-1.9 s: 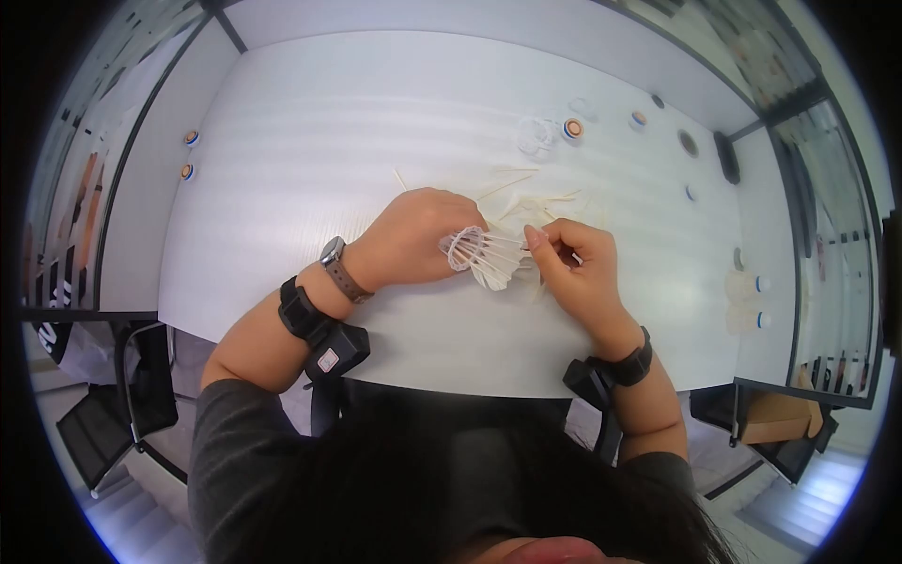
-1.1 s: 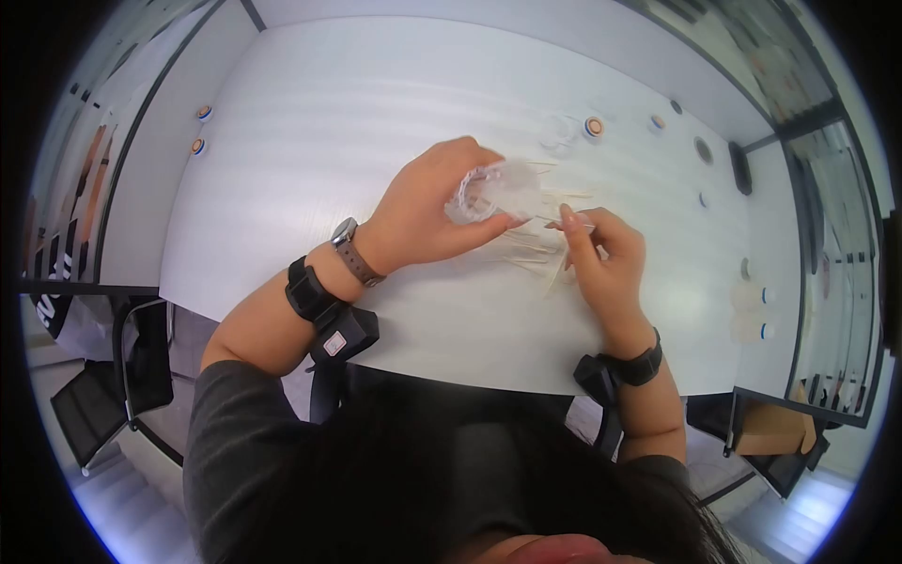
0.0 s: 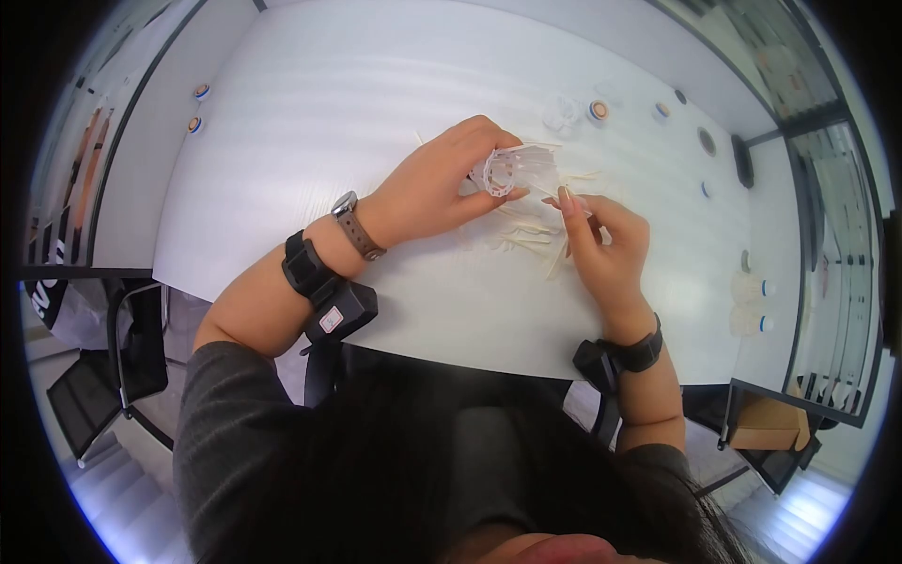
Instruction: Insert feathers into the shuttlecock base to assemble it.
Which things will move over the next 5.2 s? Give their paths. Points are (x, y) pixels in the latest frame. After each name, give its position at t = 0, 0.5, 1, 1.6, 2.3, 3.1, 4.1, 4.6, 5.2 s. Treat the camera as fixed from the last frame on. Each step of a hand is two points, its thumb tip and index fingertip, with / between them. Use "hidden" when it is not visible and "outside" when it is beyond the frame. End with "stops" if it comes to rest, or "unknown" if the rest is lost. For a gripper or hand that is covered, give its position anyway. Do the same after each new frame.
partly assembled shuttlecock: (513, 169) (492, 163) (495, 194) (492, 188) (485, 173) (489, 198) (509, 165) (513, 175) (507, 186)
white feather: (562, 199) (571, 187) (564, 200) (559, 192) (562, 184) (558, 193) (593, 196) (569, 208) (563, 224)
left hand: (513, 195)/(515, 151) (507, 188)/(514, 155) (498, 206)/(514, 184) (497, 205)/(492, 180) (491, 190)/(492, 173) (490, 205)/(505, 186) (516, 204)/(519, 157) (516, 207)/(519, 158) (514, 217)/(511, 174)
right hand: (558, 202)/(558, 205) (592, 183)/(565, 211) (584, 182)/(557, 211) (571, 190)/(562, 188) (582, 177)/(568, 191) (577, 183)/(570, 204) (580, 198)/(580, 203) (563, 213)/(573, 203) (556, 226)/(561, 216)

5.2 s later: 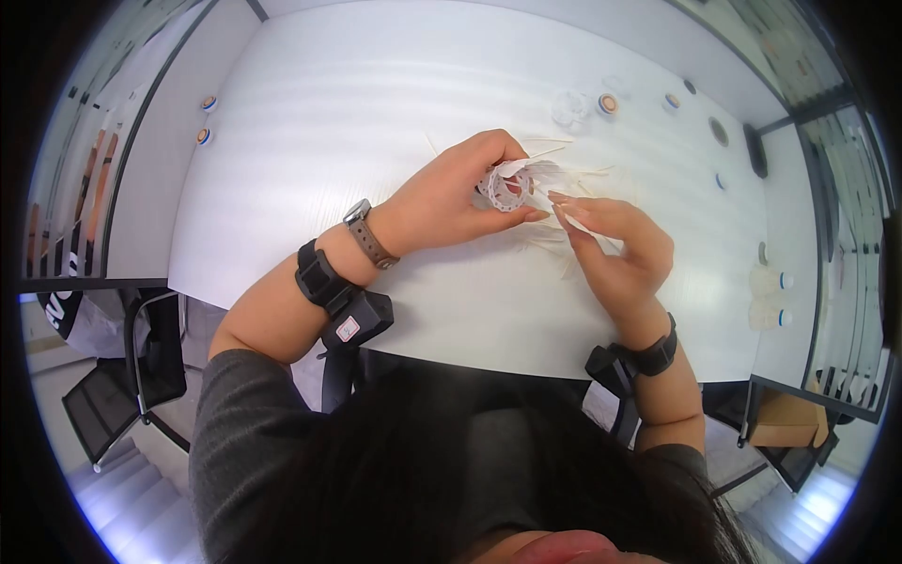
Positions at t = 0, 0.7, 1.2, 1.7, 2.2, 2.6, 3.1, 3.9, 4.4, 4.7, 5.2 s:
partly assembled shuttlecock: (519, 185) (516, 193) (516, 189) (520, 178) (524, 187) (527, 189) (529, 194) (532, 191) (532, 187) (536, 192) (539, 209)
white feather: (576, 221) (569, 202) (568, 198) (563, 195) (557, 200) (554, 201) (552, 206) (548, 201) (547, 202) (550, 205) (563, 212)
left hand: (526, 215)/(522, 172) (530, 219)/(517, 180) (522, 210)/(519, 170) (521, 202)/(533, 159) (525, 212)/(539, 165) (523, 215)/(540, 171) (525, 220)/(544, 179) (530, 219)/(544, 174) (529, 216)/(552, 161) (532, 220)/(561, 164) (533, 238)/(573, 184)
right hand: (570, 224)/(574, 213) (561, 207)/(566, 201) (559, 201)/(555, 202) (563, 199)/(551, 196) (553, 201)/(541, 204) (548, 205)/(537, 212) (546, 208)/(537, 221) (545, 206)/(536, 219) (544, 210)/(539, 212) (545, 210)/(539, 196) (550, 211)/(545, 191)

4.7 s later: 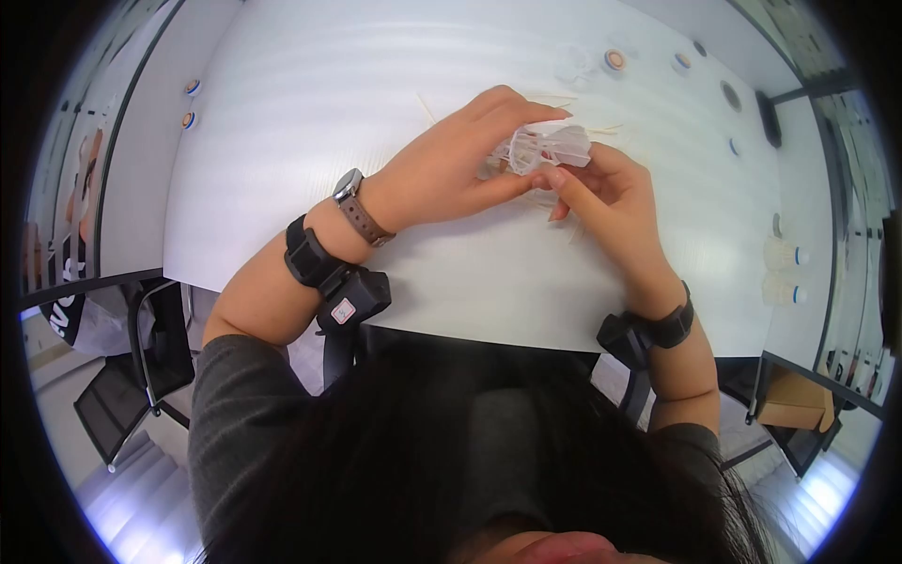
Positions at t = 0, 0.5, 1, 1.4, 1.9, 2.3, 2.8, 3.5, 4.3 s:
partly assembled shuttlecock: (538, 149) (543, 168) (544, 161) (541, 151) (535, 152) (534, 150) (533, 150) (536, 147) (533, 141)
white feather: (555, 164) (569, 172) (571, 161) (573, 158) (568, 158) (564, 158) (561, 159) hidden hidden
left hand: (535, 181)/(565, 119) (537, 200)/(579, 141) (535, 194)/(571, 132) (536, 185)/(555, 121) (533, 195)/(538, 140) (536, 188)/(535, 136) (533, 190)/(533, 132) (529, 192)/(524, 124) (531, 186)/(525, 126)
right hand: (550, 170)/(542, 155) (555, 171)/(549, 150) (567, 165)/(556, 151) (588, 154)/(576, 144) (588, 149)/(573, 154) (583, 155)/(579, 155) (580, 159)/(575, 153) (612, 138)/(568, 159) (617, 147)/(572, 146)

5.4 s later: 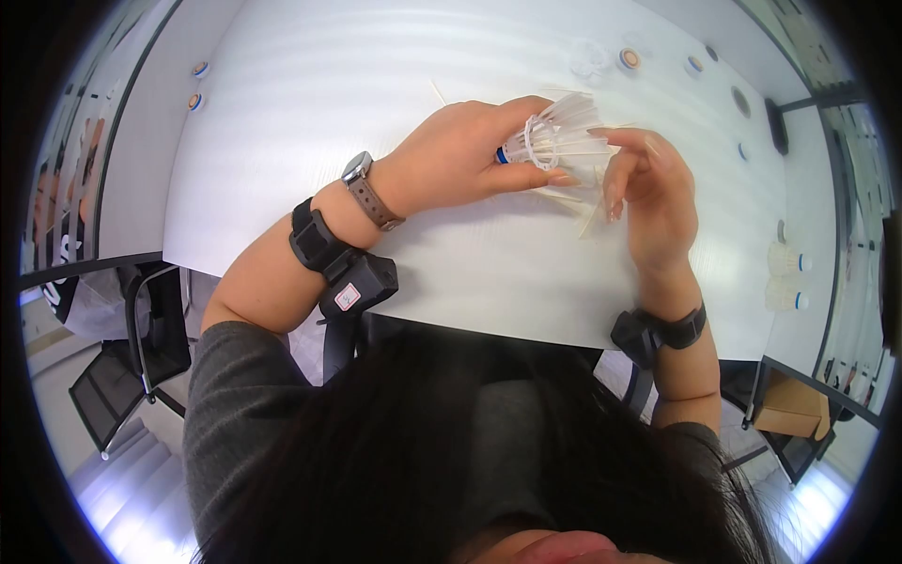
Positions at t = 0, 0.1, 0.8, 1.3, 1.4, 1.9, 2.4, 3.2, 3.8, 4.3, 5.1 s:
partly assembled shuttlecock: (552, 138) (552, 141) (555, 142) (553, 137) (553, 137) (530, 83) (527, 81) (529, 82) (530, 91) (536, 134) (539, 150)
left hand: (551, 183)/(549, 119) (551, 185)/(549, 121) (554, 181)/(559, 112) (555, 176)/(558, 106) (556, 175)/(559, 108) (550, 120)/(532, 56) (543, 119)/(530, 55) (540, 121)/(527, 55) (543, 136)/(531, 65) (547, 158)/(540, 123) (536, 170)/(529, 145)
right hand: (656, 143)/(599, 137) (650, 143)/(599, 138) (603, 150)/(594, 147) (599, 158)/(595, 160) (598, 157)/(594, 162) (565, 210)/(557, 187) (544, 219)/(545, 179) (554, 212)/(546, 177) (578, 177)/(569, 152) (592, 167)/(584, 150) (581, 172)/(576, 154)

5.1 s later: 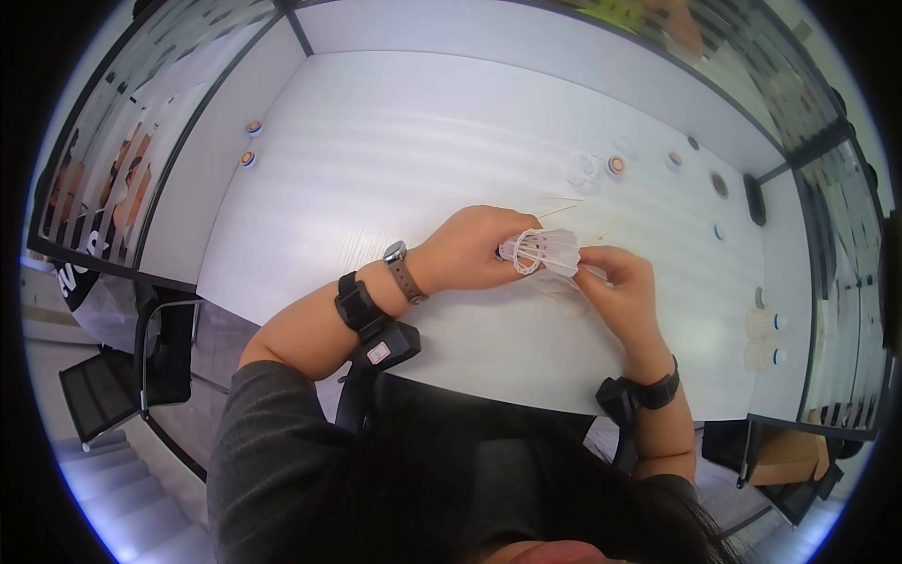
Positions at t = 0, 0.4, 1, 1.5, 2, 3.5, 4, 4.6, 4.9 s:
white feather: (579, 268) (583, 271) (588, 263) (591, 253) stops
right hand: (572, 268)/(569, 253) (570, 273)/(562, 262) (576, 264)/(570, 254) (586, 254)/(570, 248) (581, 262)/(575, 254) (581, 256)/(580, 247) (582, 257)/(577, 254) (582, 251)/(572, 250) (585, 249)/(573, 251)

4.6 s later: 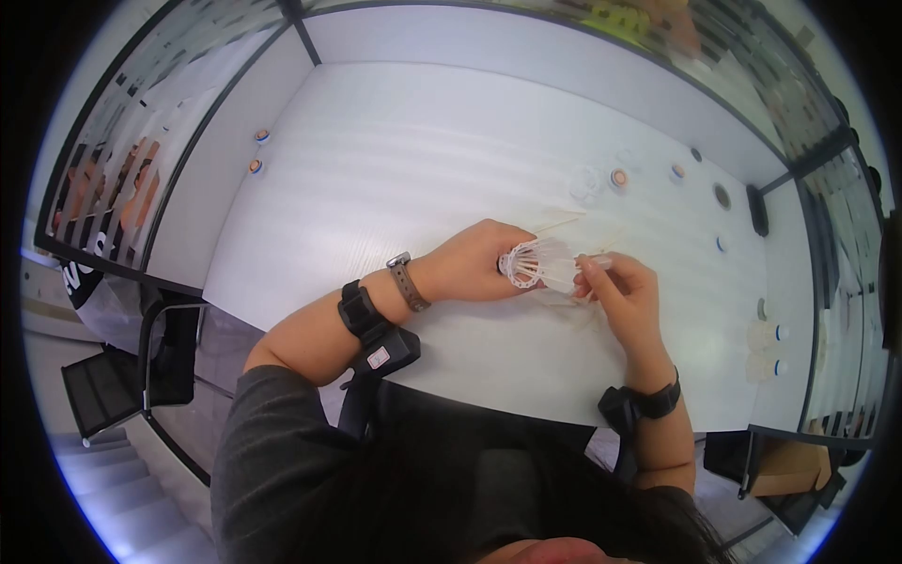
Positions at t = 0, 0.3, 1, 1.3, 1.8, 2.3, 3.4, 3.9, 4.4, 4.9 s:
partly assembled shuttlecock: (538, 264) (540, 255) (540, 250) (536, 226) (549, 244) (549, 257) (552, 266) stops
white feather: (589, 264) (590, 263) (597, 260) (617, 258) (593, 267) (589, 270) (578, 276) stops
left hand: (541, 286)/(533, 269) (540, 281)/(543, 263) (547, 282)/(545, 257) (550, 268)/(544, 235) (553, 282)/(550, 239) (553, 285)/(555, 240) (552, 294)/(562, 251) unknown
right hand: (585, 264)/(575, 263) (588, 263)/(576, 264) (595, 256)/(584, 268) (617, 253)/(601, 271) (593, 267)/(584, 271) (590, 269)/(583, 277) (569, 278)/(566, 288) (569, 277)/(567, 295) (568, 275)/(557, 284) (565, 278)/(554, 285)

